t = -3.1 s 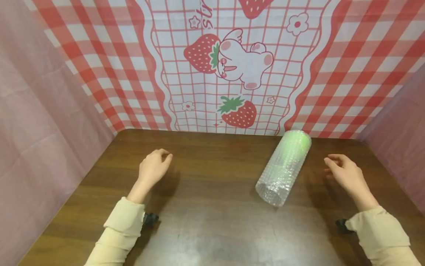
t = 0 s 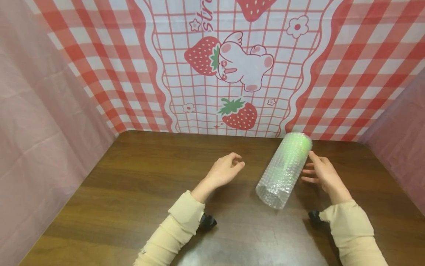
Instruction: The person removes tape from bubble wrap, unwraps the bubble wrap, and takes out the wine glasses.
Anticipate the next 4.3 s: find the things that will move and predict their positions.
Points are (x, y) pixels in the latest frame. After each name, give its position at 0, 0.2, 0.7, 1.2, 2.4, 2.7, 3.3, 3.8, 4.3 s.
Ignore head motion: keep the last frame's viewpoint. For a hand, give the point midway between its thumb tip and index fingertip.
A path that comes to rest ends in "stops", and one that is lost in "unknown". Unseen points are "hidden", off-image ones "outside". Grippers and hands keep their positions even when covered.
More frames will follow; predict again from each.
left hand: (246, 161) (253, 162) (264, 168) (265, 170) (272, 176) (273, 176) (270, 177) (268, 178) (267, 178)
right hand: (315, 155) (311, 155) (309, 156) (309, 156) (305, 158) (305, 158) (302, 158) (299, 158) (298, 158)

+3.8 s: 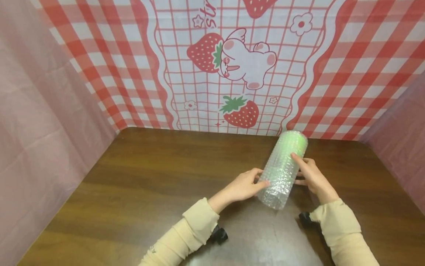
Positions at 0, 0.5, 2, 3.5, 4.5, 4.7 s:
clear bubble wrap sheet: (282, 171) (281, 171) (273, 175) (262, 178) (254, 182) (252, 183)
green wine glass: (288, 155) (287, 155) (277, 159) (266, 161) (257, 164) (255, 165)
left hand: (270, 176) (269, 177) (264, 177) (255, 178) (248, 179) (246, 178)
right hand: (301, 156) (299, 156) (292, 158) (278, 161) (269, 163) (267, 165)

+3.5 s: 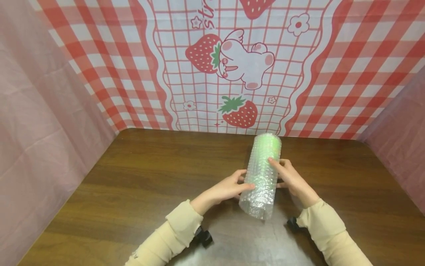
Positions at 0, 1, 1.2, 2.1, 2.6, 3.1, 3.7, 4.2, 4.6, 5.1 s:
clear bubble wrap sheet: (261, 177) (253, 182) (251, 183) (246, 185) (244, 187) stops
green wine glass: (265, 160) (256, 164) (254, 165) (249, 167) (247, 168) (246, 168) (244, 169) stops
left hand: (254, 177) (247, 178) (245, 177) (241, 176) (240, 176) (239, 176) (238, 178) (237, 176) stops
right hand: (277, 160) (268, 163) (265, 164) (261, 166) (259, 167) (258, 168) unknown

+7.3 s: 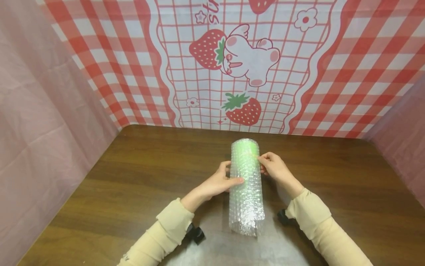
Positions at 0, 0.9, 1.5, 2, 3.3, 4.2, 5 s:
clear bubble wrap sheet: (246, 187) (246, 188) (246, 188) (246, 188) (246, 188) (244, 188) (237, 187)
left hand: (240, 169) (240, 170) (241, 170) (240, 170) (240, 170) (235, 164) (235, 154)
right hand: (262, 158) (261, 158) (260, 159) (258, 159) (255, 162) (257, 166) (248, 160)

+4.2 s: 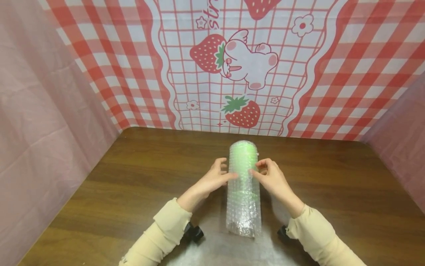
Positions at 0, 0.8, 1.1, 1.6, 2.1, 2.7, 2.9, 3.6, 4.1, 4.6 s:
clear bubble wrap sheet: (244, 189) (237, 188) (236, 189) (238, 189) (238, 189) (237, 189) (236, 189) (239, 190) (242, 198) (246, 202)
green wine glass: (244, 169) (238, 168) (239, 168) (240, 169) (240, 169) (240, 169) (239, 168) (241, 169) (244, 176) (246, 178)
left hand: (235, 165) (234, 156) (234, 156) (231, 155) (227, 153) (228, 153) (229, 153) (230, 150) (233, 155) (236, 159)
right hand: (256, 167) (248, 161) (249, 162) (250, 163) (251, 163) (249, 161) (249, 161) (250, 163) (253, 160) (253, 158)

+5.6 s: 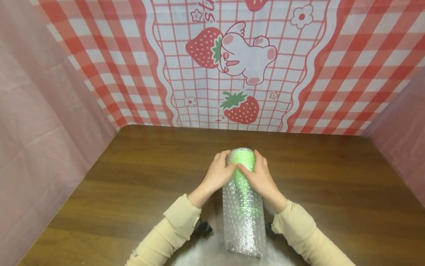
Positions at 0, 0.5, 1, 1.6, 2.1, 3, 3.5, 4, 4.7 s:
clear bubble wrap sheet: (243, 202) (243, 203) (243, 203) (243, 203) (242, 204) (241, 208) stops
left hand: (235, 156) (233, 155) (230, 153) (228, 154) (229, 154) (227, 154) (224, 155) (220, 158) (226, 156)

